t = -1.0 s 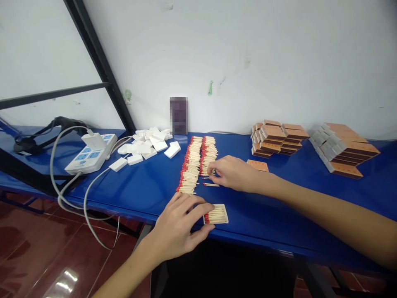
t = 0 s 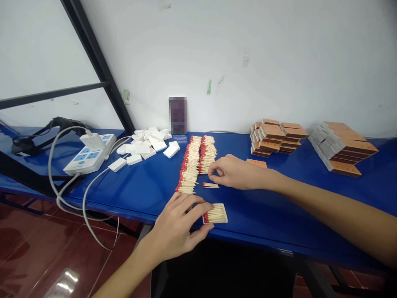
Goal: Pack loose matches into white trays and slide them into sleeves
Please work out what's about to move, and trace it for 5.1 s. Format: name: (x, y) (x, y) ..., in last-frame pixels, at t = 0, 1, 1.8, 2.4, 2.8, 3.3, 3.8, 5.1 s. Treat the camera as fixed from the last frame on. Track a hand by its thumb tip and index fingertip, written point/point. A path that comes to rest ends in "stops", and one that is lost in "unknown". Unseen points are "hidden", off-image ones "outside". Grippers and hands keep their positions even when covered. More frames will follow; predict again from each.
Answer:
right hand: (215, 178)/(216, 184) (210, 175)/(213, 182) (214, 182)/(215, 185) (212, 175)/(213, 179) (212, 175)/(214, 180) (215, 178)/(215, 182) (209, 174)/(204, 175) (215, 180)/(216, 185)

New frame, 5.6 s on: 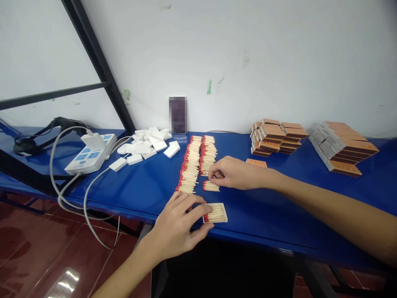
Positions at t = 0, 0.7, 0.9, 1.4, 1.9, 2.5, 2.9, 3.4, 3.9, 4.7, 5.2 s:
small bunch of red-tipped matches: (211, 186) (211, 186) (211, 186) (211, 187) (210, 185) (212, 191) (213, 191) (214, 189) (212, 207) (213, 210) (214, 212)
right hand: (213, 182)/(217, 186) (211, 183)/(217, 186) (208, 184)/(215, 186) (208, 186)/(216, 186) (207, 189)/(216, 185) (214, 196)/(219, 193) (217, 196)/(222, 196) (217, 193)/(223, 194) (216, 212)/(221, 214) (218, 212)/(215, 213) (217, 210)/(217, 212)

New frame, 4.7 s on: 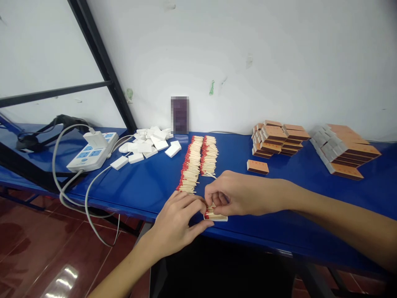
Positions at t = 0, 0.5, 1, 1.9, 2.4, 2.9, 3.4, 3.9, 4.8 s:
left hand: (212, 221)/(205, 216) (212, 221)/(210, 210) (210, 219)/(212, 213) (211, 219)/(202, 216) (211, 220)/(206, 213) (212, 220)/(210, 207) (211, 221)/(210, 207) (211, 221)/(211, 210) (209, 219)/(214, 211)
right hand: (218, 212)/(215, 213) (217, 209)/(218, 212) (218, 193)/(220, 194) (218, 208)/(216, 211) (218, 214)/(220, 216) (222, 210)/(225, 212) (216, 204)/(225, 208) (215, 184)/(221, 186) (216, 181)/(217, 184)

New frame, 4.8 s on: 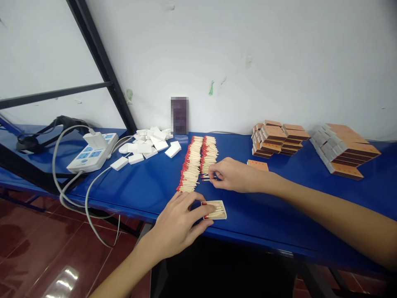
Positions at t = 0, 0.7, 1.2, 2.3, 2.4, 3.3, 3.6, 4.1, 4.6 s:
small bunch of red-tipped matches: (207, 178) (208, 178) (210, 183) (209, 181) (209, 181) (211, 181) (211, 181) (211, 186) (213, 191)
left hand: (209, 219)/(215, 211) (210, 220)/(213, 208) (212, 222)/(213, 202) (212, 222)/(213, 203) (212, 223)/(213, 204) (212, 222)/(213, 204) (212, 221)/(213, 203) (212, 222)/(213, 203) (209, 218)/(207, 196)
right hand: (216, 182)/(217, 184) (214, 180)/(214, 181) (216, 183)/(218, 186) (215, 178)/(216, 182) (216, 179)/(216, 182) (213, 175)/(213, 178) (213, 179)/(219, 185) (214, 189)/(220, 189) (220, 192)/(221, 193)

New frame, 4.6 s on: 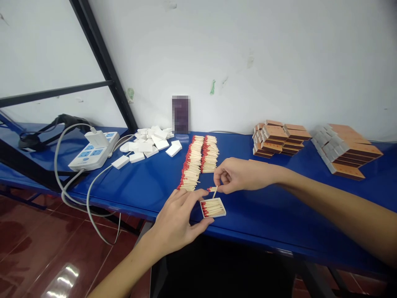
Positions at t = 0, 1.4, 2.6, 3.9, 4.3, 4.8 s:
white tray filled with matches: (213, 208) (214, 208) (214, 210) (215, 209) (209, 222) hidden
orange matchbox sleeve: (259, 162) (259, 162) (259, 162) (235, 213) (222, 226) (228, 253)
small bunch of red-tipped matches: (213, 190) (212, 199) (213, 204) hidden hidden hidden
left hand: (210, 217)/(208, 195) (211, 219)/(206, 207) (212, 220)/(210, 207) (213, 220)/(212, 199) (218, 245)/(214, 207) (215, 273)/(214, 212)
right hand: (220, 191)/(222, 192) (218, 199)/(223, 203) (216, 208)/(219, 205) (233, 222)/(220, 203) (223, 235)/(213, 223) (221, 264)/(211, 254)

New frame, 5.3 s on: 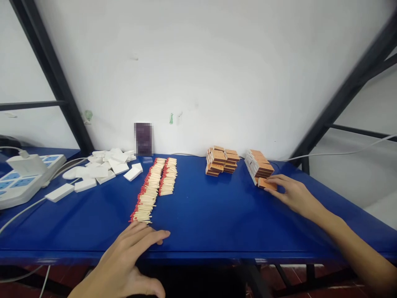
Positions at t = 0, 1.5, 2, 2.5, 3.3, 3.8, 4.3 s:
orange matchbox sleeve: (267, 184) hidden (255, 184) stops
empty white tray: (131, 174) (135, 180) (170, 235) (172, 232) stops
orange matchbox sleeve: hidden (222, 162) (209, 191) stops
left hand: outside/(168, 234) (132, 184)/(128, 182) (163, 236)/(167, 236) (165, 237)/(168, 236) (157, 252)/(145, 262) (157, 265)/(136, 271) (152, 256)/(122, 269)
right hand: (266, 186)/(264, 183) (220, 162)/(214, 159) (210, 201)/(203, 192) (170, 193)/(168, 193) (172, 202)/(171, 205) stops

